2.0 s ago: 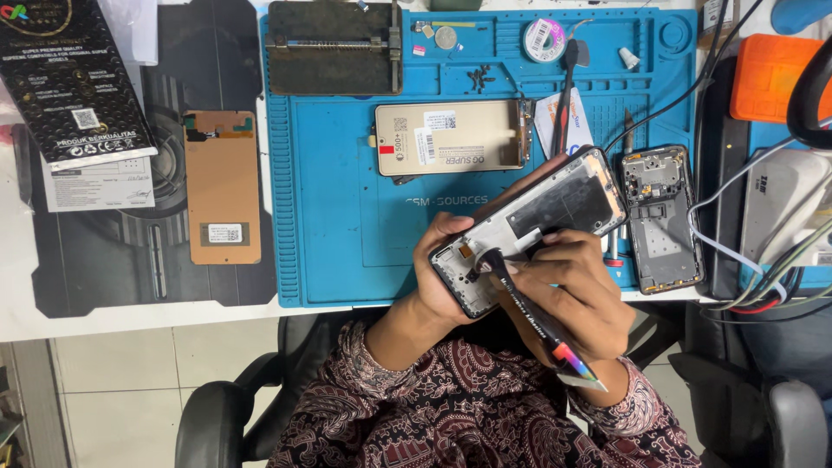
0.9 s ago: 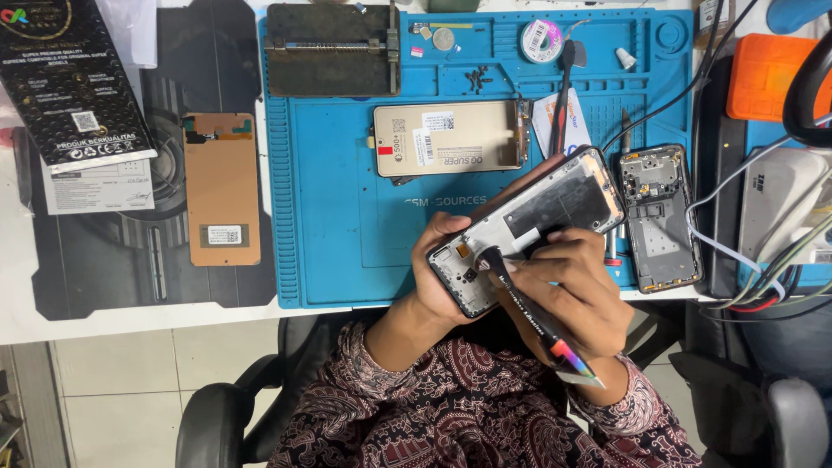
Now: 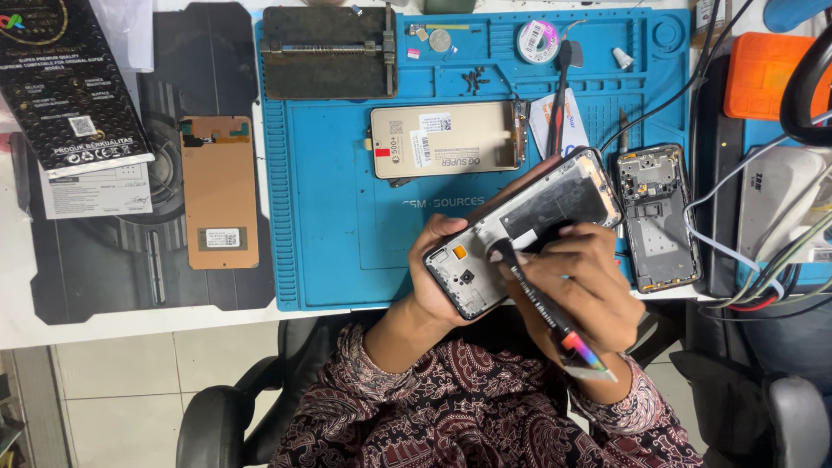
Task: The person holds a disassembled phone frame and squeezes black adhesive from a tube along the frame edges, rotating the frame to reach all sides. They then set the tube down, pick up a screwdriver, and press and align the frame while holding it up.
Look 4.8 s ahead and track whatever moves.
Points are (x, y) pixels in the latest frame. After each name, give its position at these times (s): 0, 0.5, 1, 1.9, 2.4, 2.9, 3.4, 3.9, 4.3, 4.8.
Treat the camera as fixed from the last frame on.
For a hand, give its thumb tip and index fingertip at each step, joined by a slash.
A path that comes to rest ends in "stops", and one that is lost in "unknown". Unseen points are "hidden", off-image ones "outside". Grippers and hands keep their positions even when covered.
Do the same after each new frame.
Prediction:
black adhesive tube: (546, 312) (546, 315) (550, 311) (552, 309) (562, 301) (552, 308) (567, 299) (568, 296) (569, 294) (583, 287)
left hand: (457, 218)/(524, 215) (456, 220)/(525, 213) (457, 223)/(525, 211) (456, 223)/(526, 209) (453, 221)/(525, 203) (456, 220)/(529, 205) (457, 223)/(528, 212) (449, 219)/(538, 187) (453, 221)/(521, 210) (453, 221)/(518, 212)
right hand: (507, 275)/(525, 268) (505, 273)/(527, 270) (505, 273)/(526, 269) (513, 266)/(533, 263) (516, 265)/(537, 261) (514, 269)/(536, 265) (523, 259)/(544, 258) (525, 257)/(547, 256) (530, 250)/(549, 254) (537, 244)/(555, 250)

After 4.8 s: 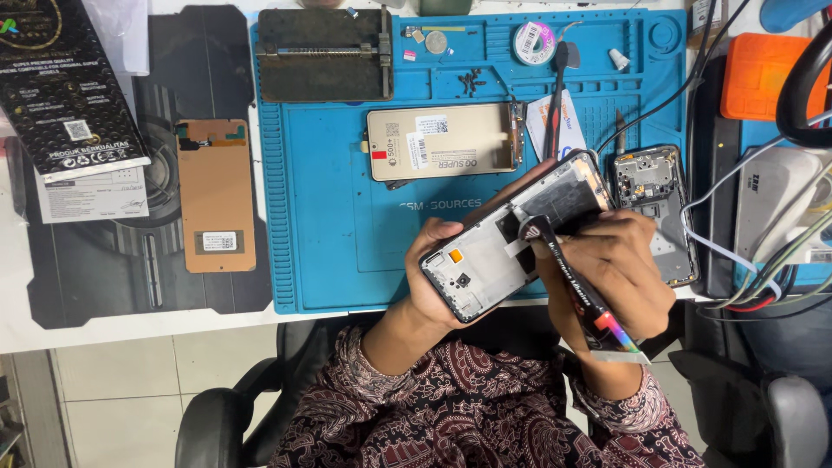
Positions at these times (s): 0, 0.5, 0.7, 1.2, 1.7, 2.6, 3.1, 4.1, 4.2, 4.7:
silver and black phone frame: (517, 237) (518, 237) (517, 237) (516, 239) (515, 241) (515, 241) (516, 242) (527, 261) stops
black adhesive tube: (581, 289) (567, 297) (585, 288) (591, 286) (582, 295) (598, 287) (600, 288) (785, 248) (807, 243) (784, 223)
left hand: (451, 222)/(516, 213) (452, 221)/(529, 191) (447, 222)/(535, 183) (451, 226)/(515, 216) (452, 223)/(518, 216) (447, 223)/(543, 183) (447, 224)/(547, 182) (449, 236)/(508, 235) (450, 235)/(506, 238) (450, 230)/(513, 229)
right hand: (535, 246)/(553, 252) (531, 253)/(551, 254) (539, 243)/(557, 249) (543, 243)/(565, 249) (540, 242)/(564, 252) (554, 241)/(576, 249) (554, 233)/(578, 242) (749, 267)/(764, 256) (774, 273)/(780, 256) (797, 257)/(776, 226)

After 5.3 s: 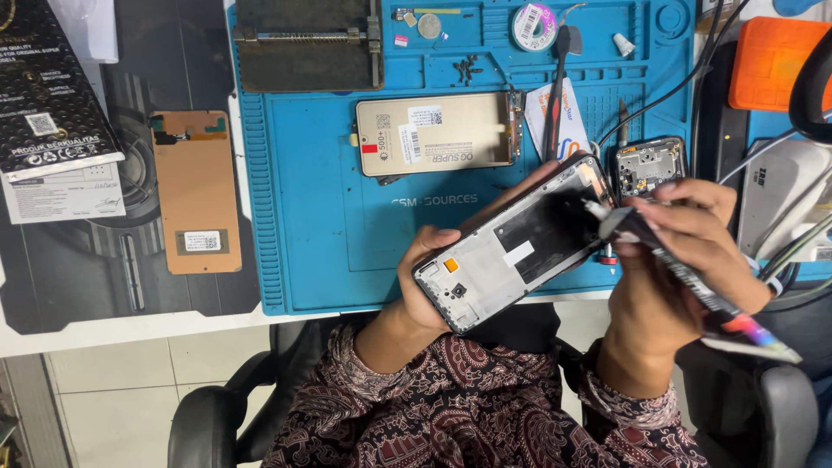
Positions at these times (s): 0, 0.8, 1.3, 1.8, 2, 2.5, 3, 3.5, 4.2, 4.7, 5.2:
silver and black phone frame: (516, 243) (516, 243) (516, 242) (516, 242) (516, 244) (513, 244) (513, 244) (511, 244) (506, 246) (503, 246) (488, 241)
black adhesive tube: (686, 279) (559, 309) (560, 308) (577, 300) (576, 301) (580, 298) (592, 291) (611, 278) (604, 285) (681, 290) (732, 224)
left hand: (449, 229)/(522, 207) (445, 227)/(510, 223) (443, 229)/(506, 228) (444, 228)/(507, 224) (443, 231)/(506, 226) (445, 227)/(520, 210) (443, 227)/(518, 209) (441, 227)/(509, 216) (436, 231)/(504, 226) (432, 234)/(500, 220) (417, 221)/(521, 167)
right hand: (612, 231)/(652, 232) (522, 262)/(541, 261) (533, 259)/(546, 258) (538, 250)/(554, 253) (540, 254)/(556, 254) (547, 242)/(565, 251) (555, 240)/(576, 246) (568, 221)/(586, 229) (568, 230)/(588, 236) (608, 221)/(623, 206) (797, 250)/(716, 190)

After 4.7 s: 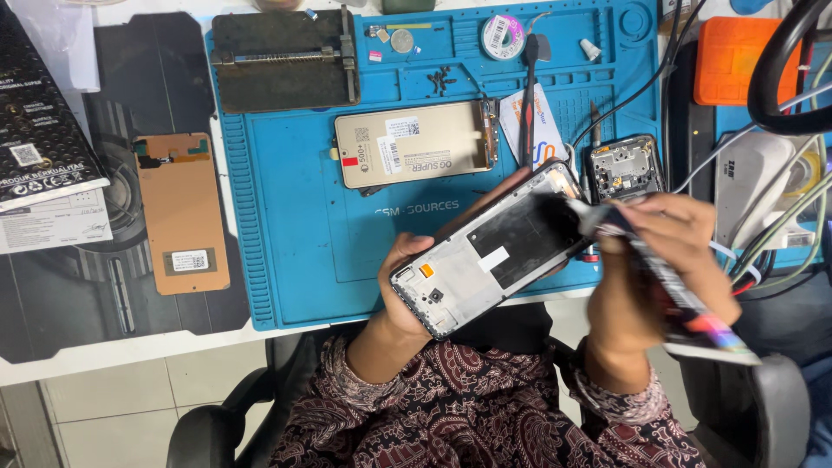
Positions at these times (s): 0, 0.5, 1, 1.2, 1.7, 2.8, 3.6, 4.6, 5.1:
silver and black phone frame: (491, 250) (474, 246) (474, 247) (478, 246) (484, 249) stops
black adhesive tube: (664, 283) (710, 217) (702, 226) (698, 241) (718, 236) (641, 239) (605, 244) stops
left hand: (421, 242)/(488, 225) (401, 230)/(502, 172) (399, 230)/(507, 171) (407, 232)/(510, 170) (408, 235)/(513, 172) (413, 236)/(519, 176) stops
right hand: (589, 220)/(604, 205) (772, 238)/(692, 184) (743, 251)/(680, 204) (740, 242)/(685, 213) (761, 249)/(717, 213) (597, 237)/(611, 203) (557, 226)/(590, 205) (560, 222)/(600, 206) (559, 225)/(597, 211)

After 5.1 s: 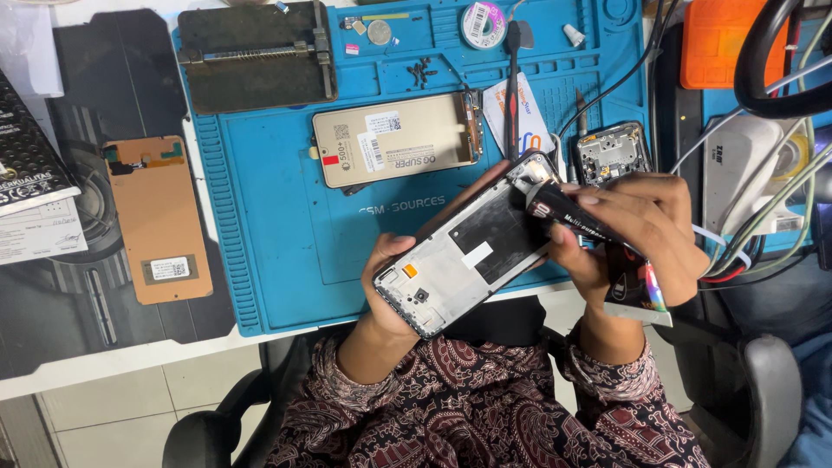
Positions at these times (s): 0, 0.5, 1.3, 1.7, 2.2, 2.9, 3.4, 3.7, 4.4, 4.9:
right hand: (547, 217)/(586, 201) (544, 220)/(581, 203) (543, 214)/(580, 200) (541, 214)/(579, 200) (534, 222)/(574, 205) (545, 217)/(584, 203) (554, 210)/(593, 195) (558, 205)/(598, 193) stops

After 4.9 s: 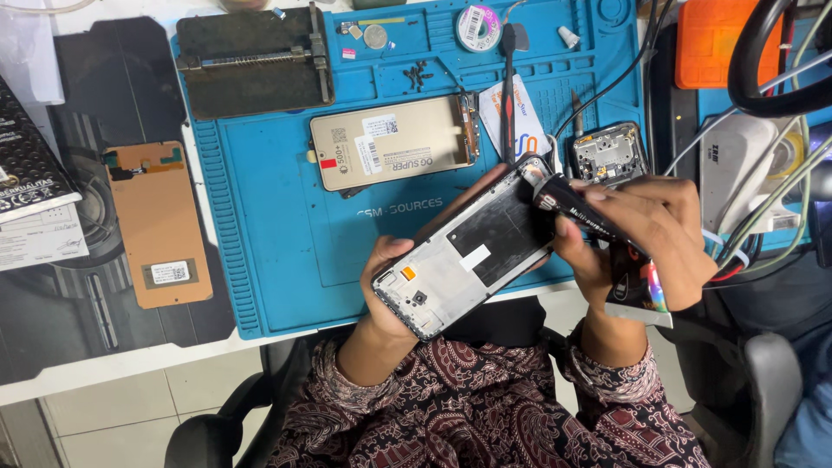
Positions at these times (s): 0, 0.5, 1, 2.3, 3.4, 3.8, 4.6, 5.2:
silver and black phone frame: (471, 247) (470, 247) (470, 247) (463, 243) (394, 219) (391, 220) (399, 244) (399, 244)
black adhesive tube: (603, 233) (607, 231) (612, 229) (725, 253) (815, 285) (792, 278) (721, 244) (682, 166)
left hand: (403, 232)/(470, 220) (402, 243)/(464, 225) (402, 248)/(461, 227) (382, 222)/(458, 197) (272, 196)/(375, 157) (278, 132)/(398, 147) (370, 283)/(360, 159) (365, 284)/(345, 170)
right hand: (557, 202)/(597, 192) (559, 204)/(600, 193) (564, 203)/(605, 193) (676, 220)/(717, 194) (783, 270)/(804, 252) (758, 265)/(781, 242) (685, 233)/(704, 206) (685, 166)/(663, 136)

